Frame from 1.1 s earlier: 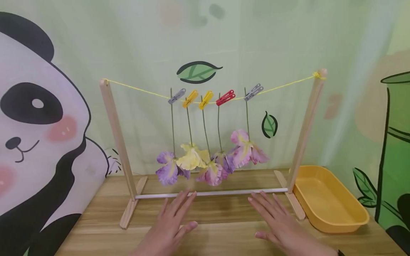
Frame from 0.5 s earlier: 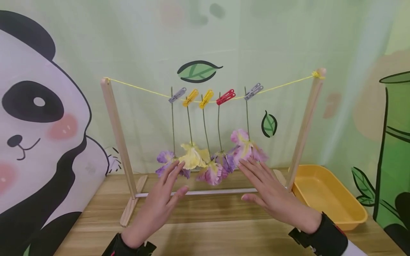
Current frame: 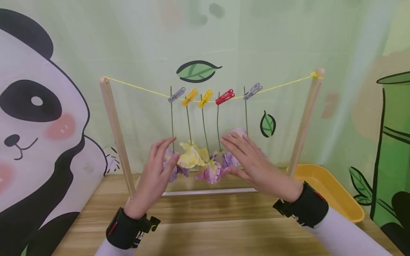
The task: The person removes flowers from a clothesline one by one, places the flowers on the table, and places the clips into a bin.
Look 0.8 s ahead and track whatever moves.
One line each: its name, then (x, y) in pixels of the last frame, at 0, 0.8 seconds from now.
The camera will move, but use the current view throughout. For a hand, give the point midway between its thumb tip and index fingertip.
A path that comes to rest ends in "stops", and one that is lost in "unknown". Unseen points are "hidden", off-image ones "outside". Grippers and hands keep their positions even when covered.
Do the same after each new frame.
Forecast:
left hand: (177, 145) (173, 121)
right hand: (220, 154) (196, 102)

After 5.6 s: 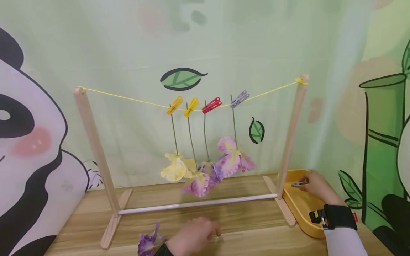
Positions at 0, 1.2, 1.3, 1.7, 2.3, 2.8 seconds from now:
purple flower with stem: (150, 242) (151, 252) stops
gray clothespin: (299, 184) (299, 205) (299, 205) hidden hidden hidden
left hand: (211, 228) (205, 194) (201, 188) (188, 178) (174, 153) (170, 131)
right hand: (290, 181) (270, 170) (265, 172) (244, 179) (219, 152) (187, 111)

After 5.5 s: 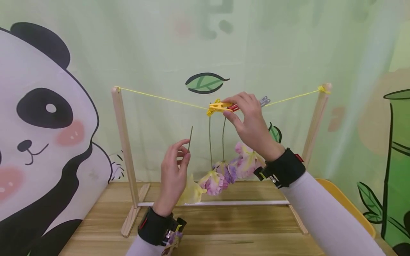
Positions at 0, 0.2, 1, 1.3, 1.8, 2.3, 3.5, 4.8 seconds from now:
yellow flower with stem: (192, 191) (191, 194) (183, 201) (158, 185) (176, 180) (184, 206) (187, 215) (187, 215)
yellow clothespin: (220, 107) (227, 109) (279, 125) (305, 141) (333, 145) (325, 170) (315, 208) hidden
left hand: (189, 146) (189, 149) (194, 163) (202, 172) (214, 190) (220, 205) (220, 216) (216, 174)
right hand: (219, 110) (226, 112) (274, 127) (297, 141) (323, 146) (314, 168) (302, 195) (252, 168)

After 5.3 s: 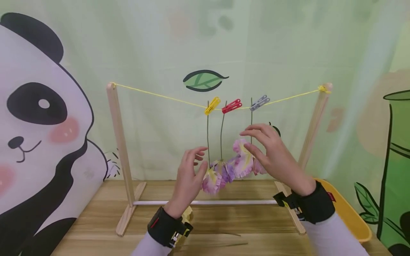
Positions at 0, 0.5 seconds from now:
left hand: (204, 153) (202, 133)
right hand: (238, 140) (220, 111)

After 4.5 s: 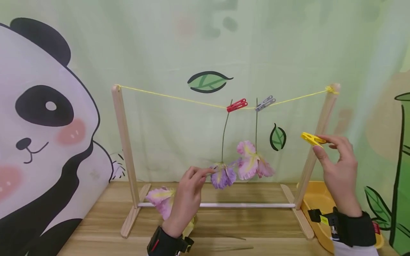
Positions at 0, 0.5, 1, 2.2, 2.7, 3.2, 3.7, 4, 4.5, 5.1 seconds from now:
pink flower with stem: (161, 200) (159, 201) (161, 220) stops
yellow clothespin: (313, 139) (345, 149) (334, 177) (322, 210) (322, 210) hidden hidden hidden hidden hidden
left hand: (207, 171) (213, 183) (217, 199) (219, 204) (228, 198) (228, 194) (221, 180) (220, 177) (216, 168) (218, 151)
right hand: (305, 140) (332, 151) (321, 173) (310, 186) (291, 180) (269, 185) (260, 173) (259, 171) (250, 163) (240, 143)

